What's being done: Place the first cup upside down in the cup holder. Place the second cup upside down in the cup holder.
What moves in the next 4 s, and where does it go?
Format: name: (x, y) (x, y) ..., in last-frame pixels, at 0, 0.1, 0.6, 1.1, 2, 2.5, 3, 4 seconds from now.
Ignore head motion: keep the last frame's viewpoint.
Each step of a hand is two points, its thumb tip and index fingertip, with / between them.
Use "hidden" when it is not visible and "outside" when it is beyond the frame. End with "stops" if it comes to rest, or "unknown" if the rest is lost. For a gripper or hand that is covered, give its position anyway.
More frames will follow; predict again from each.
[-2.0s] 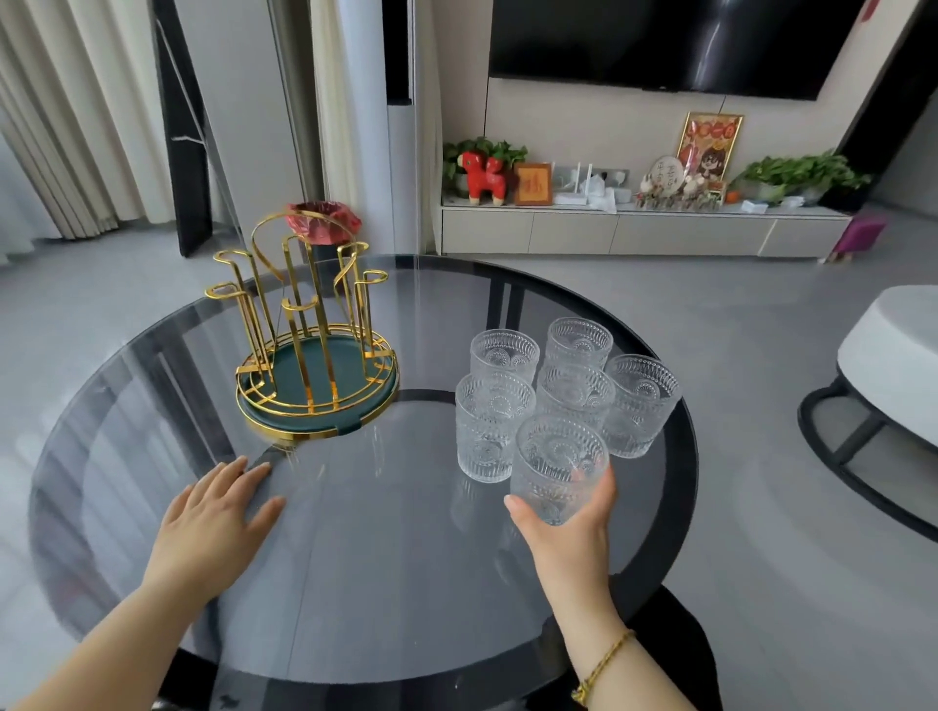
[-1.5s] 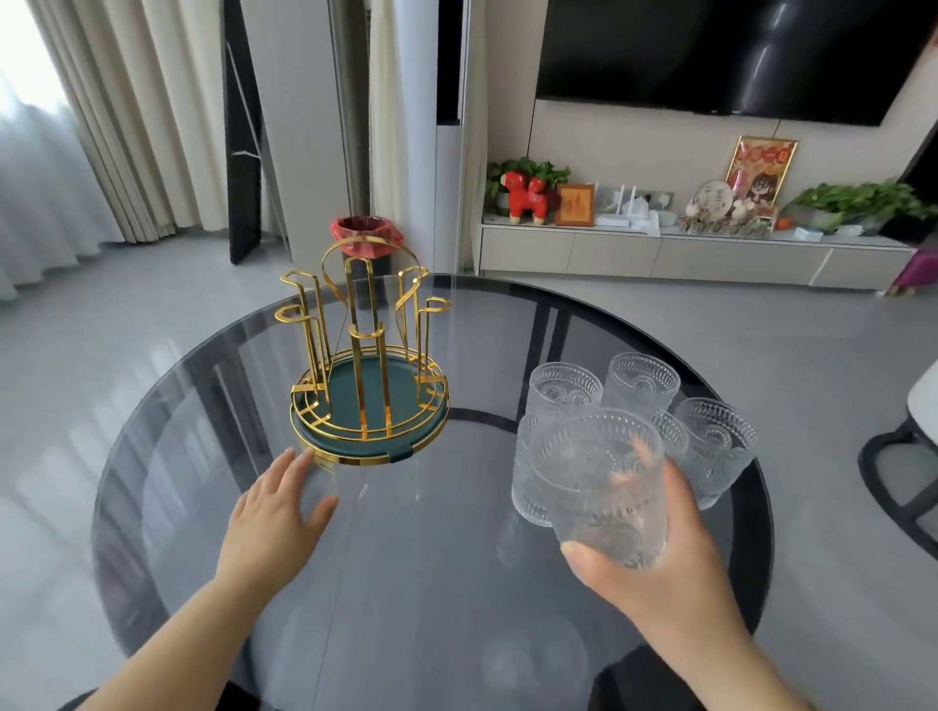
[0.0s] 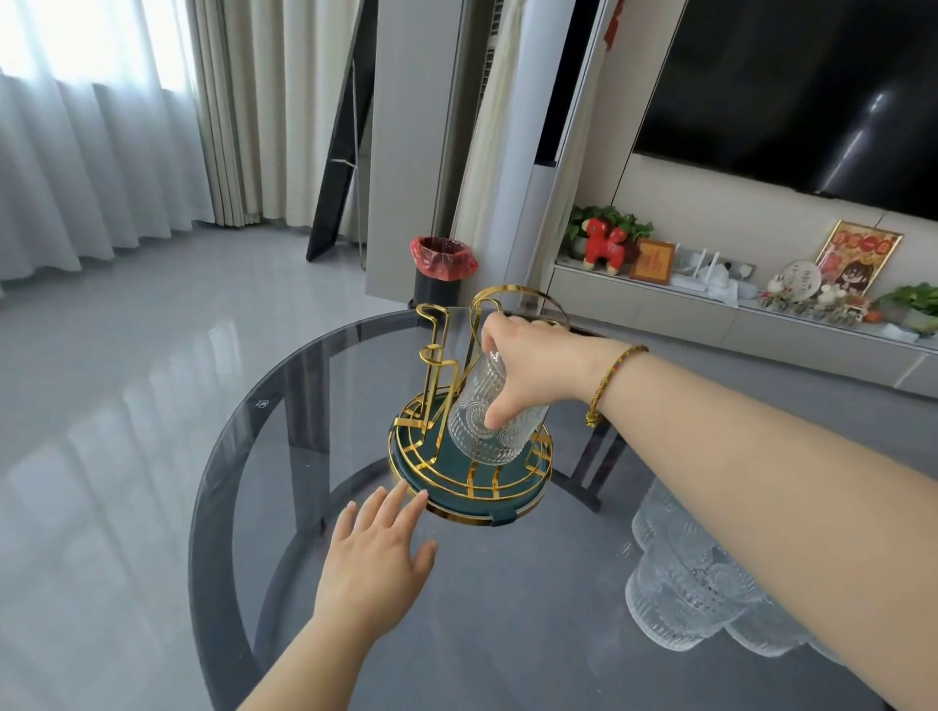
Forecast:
clear ribbed glass cup: (679, 598) (679, 598) (679, 598) (679, 598) (687, 571) (728, 535) (645, 352) (566, 408)
left hand: (440, 522)/(426, 470) (441, 523)/(426, 470) (442, 523)/(424, 470) (449, 544)/(440, 490) (545, 632)/(511, 551) (453, 508)/(458, 467) (447, 402)/(449, 326) (428, 414)/(456, 332)
right hand: (477, 428)/(482, 350) (472, 432)/(479, 354) (459, 427)/(457, 347) (590, 502)/(615, 411) (635, 585)/(721, 563) (671, 567)/(754, 494) (667, 385)/(637, 295) (592, 410)/(531, 358)

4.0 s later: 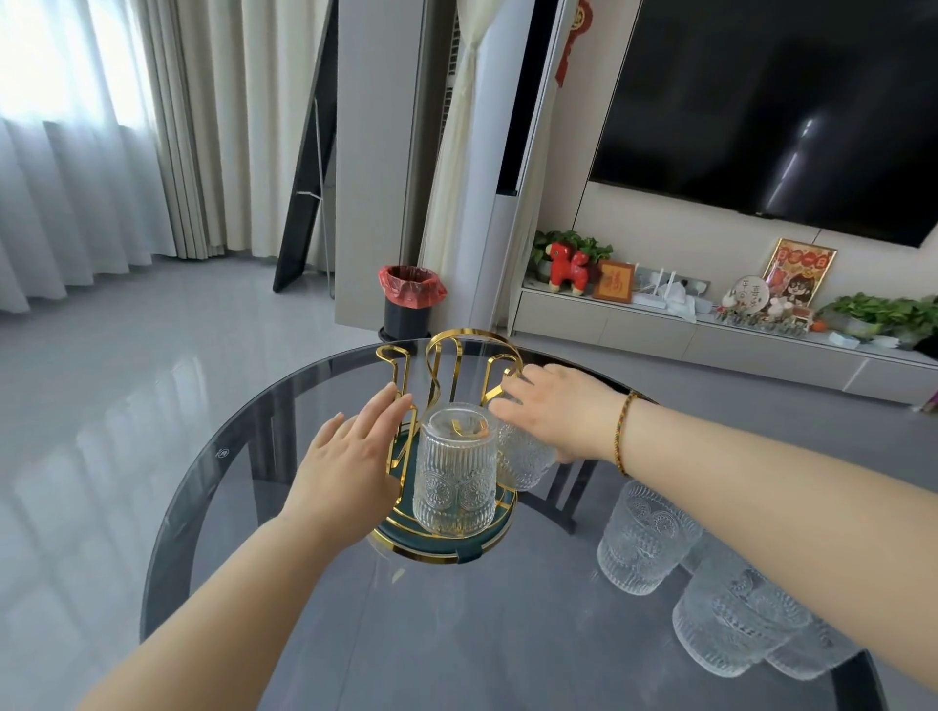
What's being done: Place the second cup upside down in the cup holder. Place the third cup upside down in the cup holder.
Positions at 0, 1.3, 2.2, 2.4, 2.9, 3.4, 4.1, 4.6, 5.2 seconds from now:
clear ribbed glass cup: (736, 616) (736, 616) (718, 593) (713, 596) (756, 593) (659, 403) (546, 338) (501, 369) (496, 374)
left hand: (388, 460)/(413, 377) (451, 538)/(461, 477) (534, 664)/(522, 601) (536, 667)/(521, 601) (498, 625)/(494, 565) (438, 438)/(415, 380) (451, 432)/(418, 388) (427, 412)/(406, 380) (430, 405)/(408, 378)
right hand: (549, 444)/(488, 396) (644, 539)/(669, 472) (674, 615)/(749, 602) (670, 620)/(749, 600) (736, 634)/(757, 567) (667, 405)/(677, 403) (538, 338)/(556, 284) (495, 382)/(486, 327) (474, 385)/(482, 370)

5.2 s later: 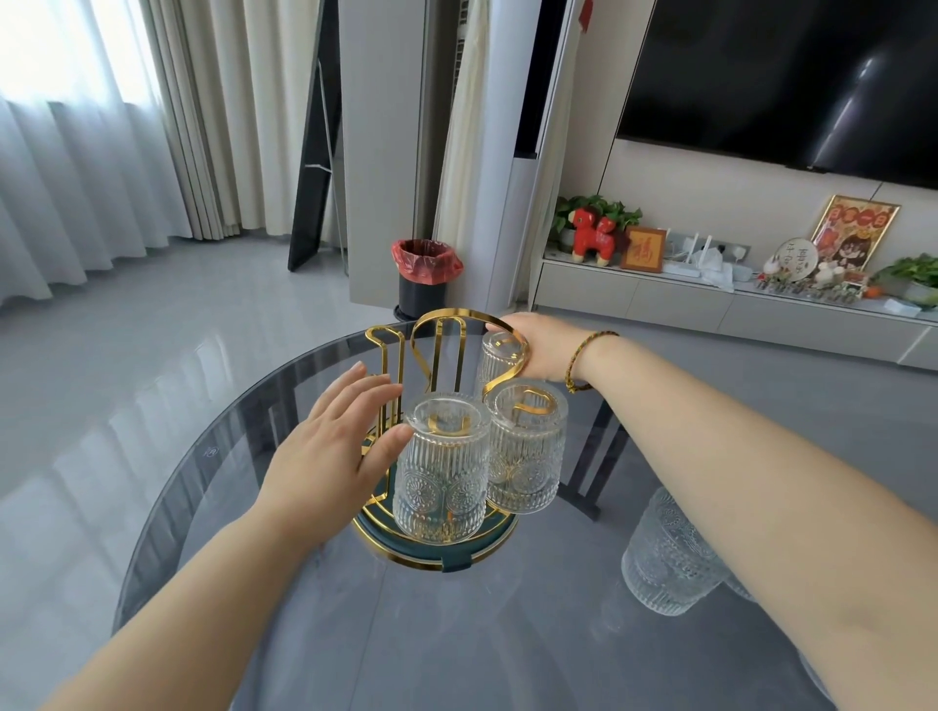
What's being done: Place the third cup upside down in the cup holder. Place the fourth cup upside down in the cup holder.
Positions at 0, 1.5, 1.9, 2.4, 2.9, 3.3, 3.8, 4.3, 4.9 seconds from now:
clear ribbed glass cup: hidden (884, 636) (898, 644) (804, 440) (528, 238) (461, 279) (434, 353) (437, 355) (451, 350)
left hand: (421, 412)/(402, 374) (553, 686)/(529, 600) (459, 612)/(478, 598) (395, 406)/(396, 367) (382, 418)/(389, 401) (380, 407)/(392, 401) (378, 412)/(396, 398) (383, 418)/(395, 394) (386, 427)/(385, 396)
right hand: (482, 378)/(490, 360) (808, 650)/outside (822, 651)/(924, 643) (770, 468)/(841, 410) (514, 255)/(546, 193) (453, 290)/(454, 226) (434, 364)/(419, 307) (438, 361)/(422, 303) (558, 324)/(548, 280)

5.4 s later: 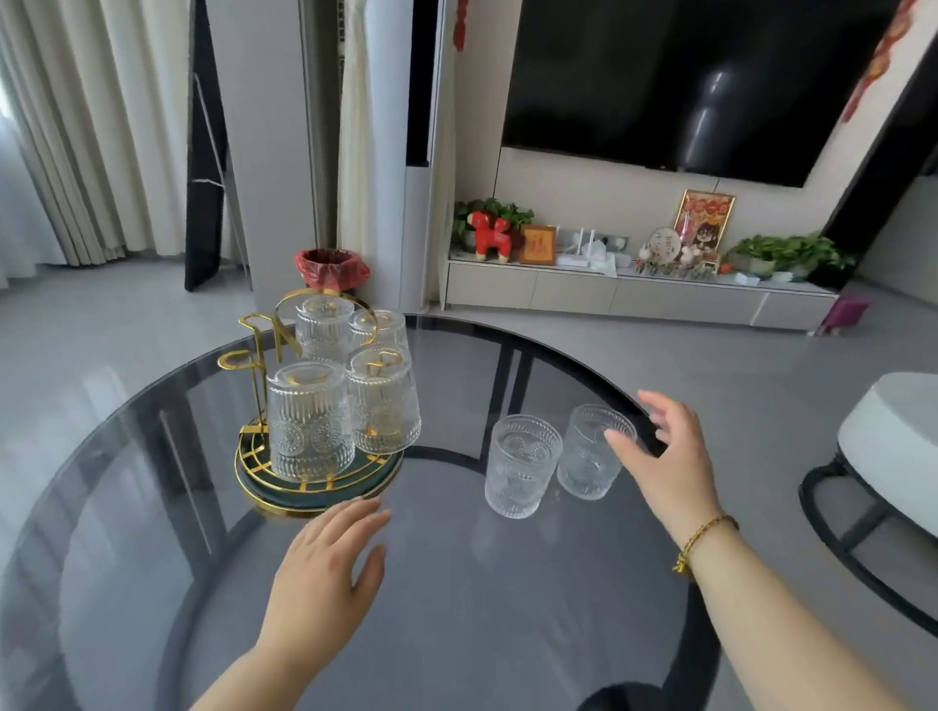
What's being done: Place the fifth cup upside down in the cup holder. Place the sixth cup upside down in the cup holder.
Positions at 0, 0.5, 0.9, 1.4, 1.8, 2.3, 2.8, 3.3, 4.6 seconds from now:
clear ribbed glass cup: (594, 452) (594, 452) (592, 444) (627, 420) (508, 300) (242, 253) (246, 299) (250, 351) (256, 352)
left hand: (390, 538)/(391, 531) (393, 565)/(389, 524) (400, 562)/(394, 524) (388, 554)/(389, 525) (264, 519)/(253, 470) (234, 498)/(264, 466) (258, 486)/(257, 450) (285, 519)/(272, 479) (321, 564)/(321, 523)
right hand: (605, 431)/(628, 389) (574, 483)/(637, 452) (557, 464)/(613, 445) (604, 456)/(635, 398) (495, 337)/(505, 256) (254, 278)/(225, 202) (247, 314)/(224, 255) (243, 358)/(221, 311) (529, 467)/(567, 427)

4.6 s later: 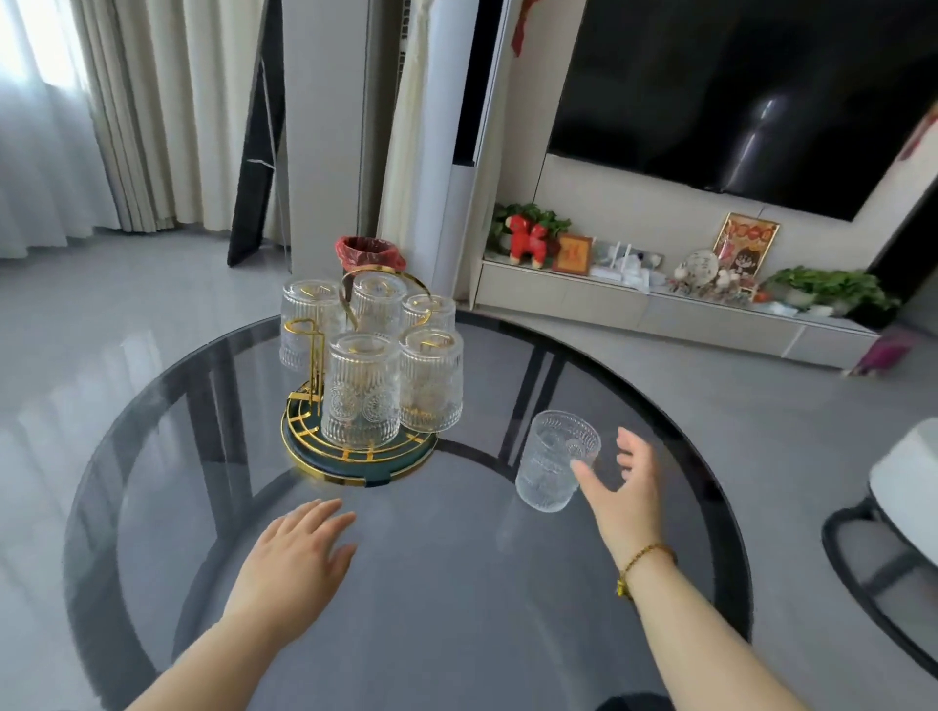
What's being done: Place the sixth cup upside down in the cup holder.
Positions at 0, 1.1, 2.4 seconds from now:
clear ribbed glass cup: (555, 460) (531, 415) (288, 317)
left hand: (360, 529)/(361, 491) (350, 527)/(348, 485) (253, 502)/(249, 469)
right hand: (567, 461)/(607, 426) (509, 466)/(550, 404) (281, 326)/(279, 255)

